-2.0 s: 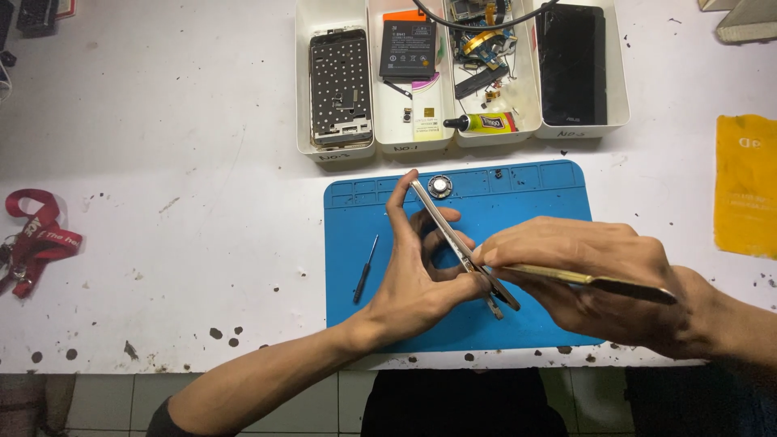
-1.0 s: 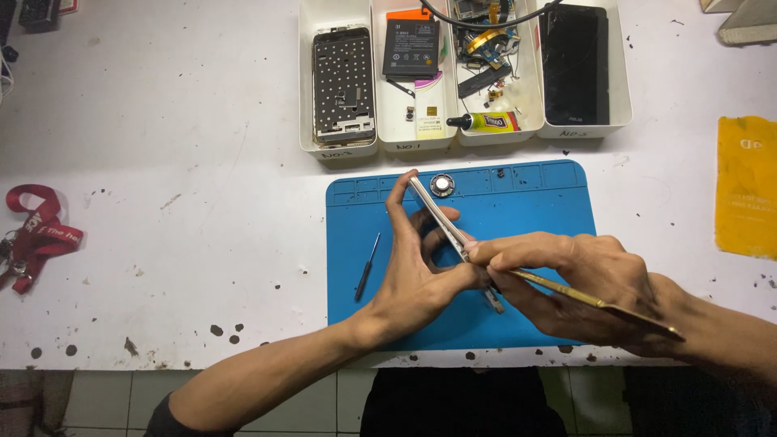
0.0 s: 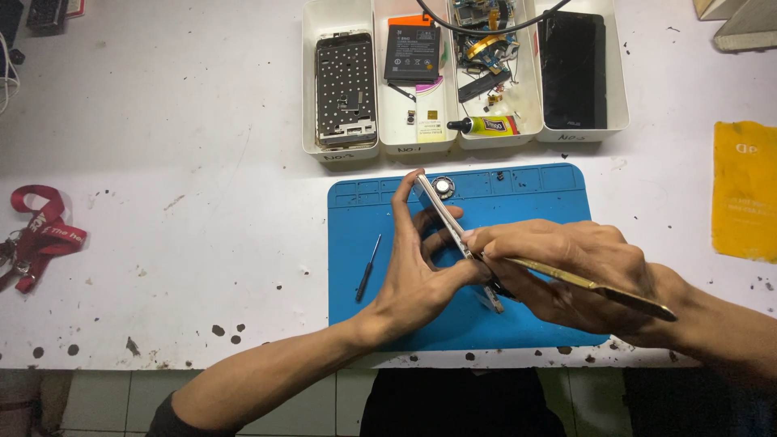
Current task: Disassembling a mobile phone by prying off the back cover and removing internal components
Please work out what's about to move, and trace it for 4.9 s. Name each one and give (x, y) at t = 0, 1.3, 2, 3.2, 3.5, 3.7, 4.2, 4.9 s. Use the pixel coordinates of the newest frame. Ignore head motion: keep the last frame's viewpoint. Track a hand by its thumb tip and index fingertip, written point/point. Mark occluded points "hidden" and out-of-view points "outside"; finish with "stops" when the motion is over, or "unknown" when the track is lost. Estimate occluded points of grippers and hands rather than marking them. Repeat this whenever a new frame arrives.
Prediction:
metal pry tool: (580, 282) (477, 327) (556, 226) (492, 207) stops
gold phone back cover: (460, 232) (453, 224) (457, 227) (474, 240) (480, 247) (477, 257) (469, 264) (469, 263)
phone body with battery: (459, 243) (444, 228) (453, 248) (467, 268) (474, 282) (481, 293) hidden hidden
left hand: (485, 272)/(423, 173) (475, 257)/(419, 174) (478, 262)/(428, 178) (490, 276)/(426, 210) (489, 289)/(429, 227) (448, 298)/(437, 225) (430, 308)/(438, 221) (464, 310)/(472, 221)
right hand: (491, 272)/(488, 248) (481, 287)/(463, 266) (479, 248)/(476, 228) (553, 272)/(511, 198) (515, 303)/(492, 212) (518, 306)/(495, 214) (511, 308)/(479, 222) (514, 312)/(482, 213)

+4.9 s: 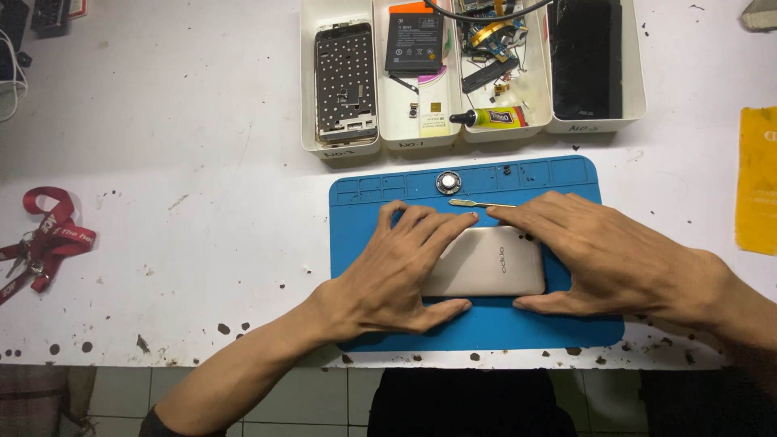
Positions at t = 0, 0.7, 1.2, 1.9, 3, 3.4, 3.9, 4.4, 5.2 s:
gold phone back cover: (474, 261) (474, 260) (474, 260) (462, 241) (416, 202) (411, 206) (437, 226) (477, 232) (476, 245)
phone body with battery: hidden hidden hidden (480, 289) (425, 272) stops
left hand: (467, 309)/(476, 218) (466, 302)/(464, 219) (463, 305)/(457, 209) (447, 297)/(419, 183) (392, 230)/(427, 172) (416, 238)/(436, 185) (436, 246)/(446, 200) (481, 253)/(482, 224) (440, 201)/(448, 173)
right hand: (520, 311)/(487, 209) (537, 309)/(495, 203) (542, 294)/(497, 202) (538, 299)/(498, 199) (517, 306)/(490, 216) (509, 301)/(484, 229) (503, 274)/(487, 214) (497, 258)/(493, 246) (497, 263)/(490, 259)

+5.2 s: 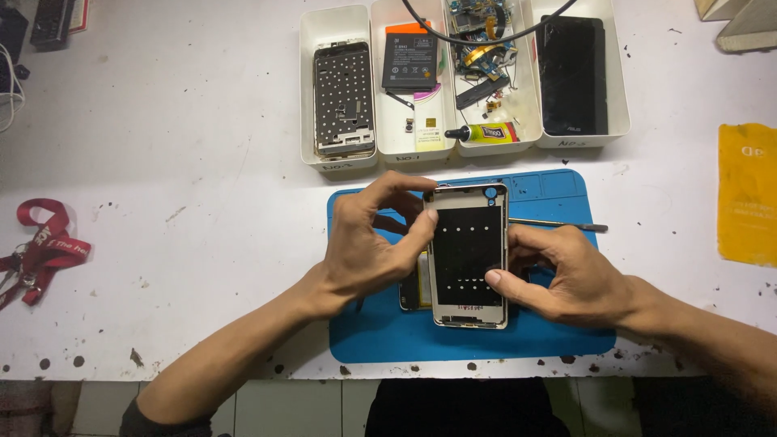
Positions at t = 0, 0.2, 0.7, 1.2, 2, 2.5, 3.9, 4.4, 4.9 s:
gold phone back cover: (469, 256) (469, 256) (474, 255) (465, 273) (472, 267) (467, 220) (444, 198) stops
left hand: (434, 213)/(441, 187) (419, 194)/(439, 181) (415, 209)/(420, 170) (422, 234)/(433, 203) (393, 186)/(405, 212) (438, 233)/(454, 220) (422, 216)/(432, 195) (426, 221)/(436, 203) (425, 218)/(434, 206)
right hand: (489, 274)/(483, 270) (493, 275)/(486, 270) (498, 277)/(494, 267) (491, 292)/(488, 288) (496, 281)/(488, 279) (491, 282)/(477, 249) (505, 259)/(492, 250) (490, 288)/(502, 263) (557, 236)/(522, 228)

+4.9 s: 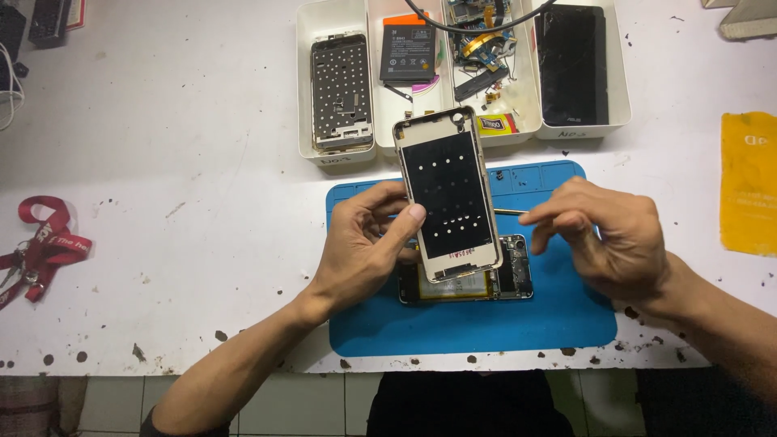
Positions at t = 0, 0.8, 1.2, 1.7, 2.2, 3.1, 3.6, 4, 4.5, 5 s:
gold phone back cover: (447, 195) (458, 212) (460, 216) (460, 213) (458, 210) (472, 236) (473, 241) (473, 243) (477, 244) (481, 221)
left hand: (424, 211)/(434, 198) (437, 226)/(445, 208) (438, 233)/(445, 214) (428, 219)/(445, 208) (426, 218)/(441, 201) (428, 219)/(456, 214) (422, 211)/(422, 191) (428, 216)/(430, 207) (428, 217)/(433, 215) (427, 217)/(442, 189)
right hand: (558, 228)/(523, 220) (502, 245)/(492, 211) (501, 245)/(493, 219) (505, 247)/(498, 220) (508, 240)/(502, 211) (516, 233)/(509, 212) (518, 237)/(508, 217) (515, 236)/(506, 215) (517, 227)/(506, 211) (521, 216)/(519, 204)

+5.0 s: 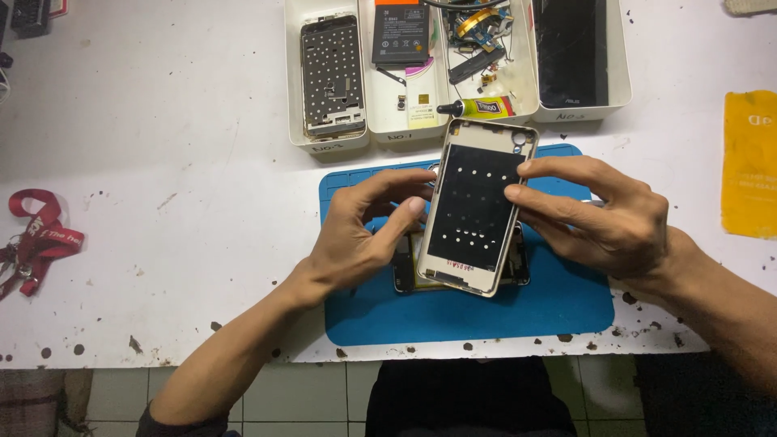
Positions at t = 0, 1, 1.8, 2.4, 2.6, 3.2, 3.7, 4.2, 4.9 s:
gold phone back cover: (475, 206) (492, 184) (489, 194) (484, 218) (483, 214) (487, 195) (487, 210) (476, 202) (466, 211)
left hand: (420, 204)/(434, 174) (433, 237)/(444, 181) (431, 239)/(439, 218) (407, 209)/(414, 225) (410, 200)/(415, 212) (416, 210)/(408, 188) (435, 235)/(439, 208) (430, 218)/(437, 180) (452, 240)/(428, 174)
right hand: (516, 201)/(513, 189) (526, 182)/(518, 181) (531, 182)/(532, 170) (528, 200)/(520, 198) (525, 205)/(515, 205) (525, 213)/(518, 188) (527, 204)/(512, 191) (514, 221)/(508, 204) (483, 242)/(481, 195)

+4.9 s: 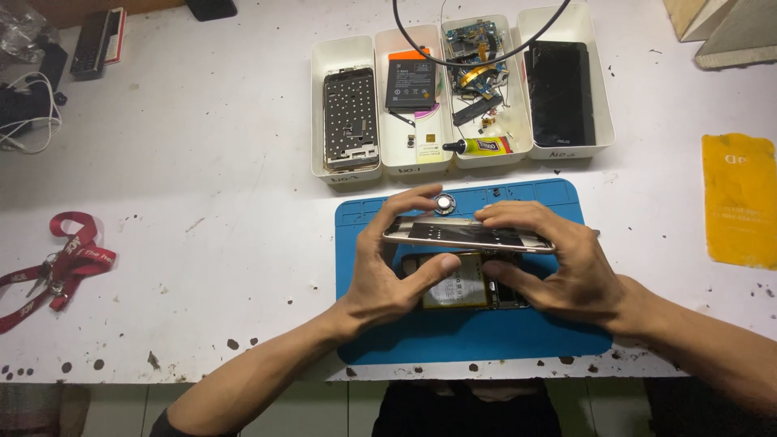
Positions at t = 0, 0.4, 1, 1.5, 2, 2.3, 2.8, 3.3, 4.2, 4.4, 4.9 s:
gold phone back cover: (470, 235) (458, 240) (479, 226) (474, 229) (477, 237) (478, 255) (474, 259) (481, 253) (476, 240) (463, 239) (439, 236)
left hand: (457, 259)/(436, 202) (448, 250)/(415, 178) (353, 194)/(396, 159) (450, 251)/(448, 205) (453, 262)/(454, 211) (471, 291)/(462, 210) (462, 302)/(437, 195) (435, 294)/(405, 200) (450, 238)/(457, 204) (436, 237)/(443, 202) (415, 233)/(421, 202)
right hand: (485, 265)/(483, 222) (486, 260)/(463, 239) (507, 239)/(481, 227) (493, 278)/(482, 205) (498, 262)/(482, 219) (490, 285)/(479, 217) (500, 307)/(493, 206) (509, 303)/(503, 199) (512, 290)/(513, 185) (524, 290)/(522, 186) (563, 202)/(558, 219)

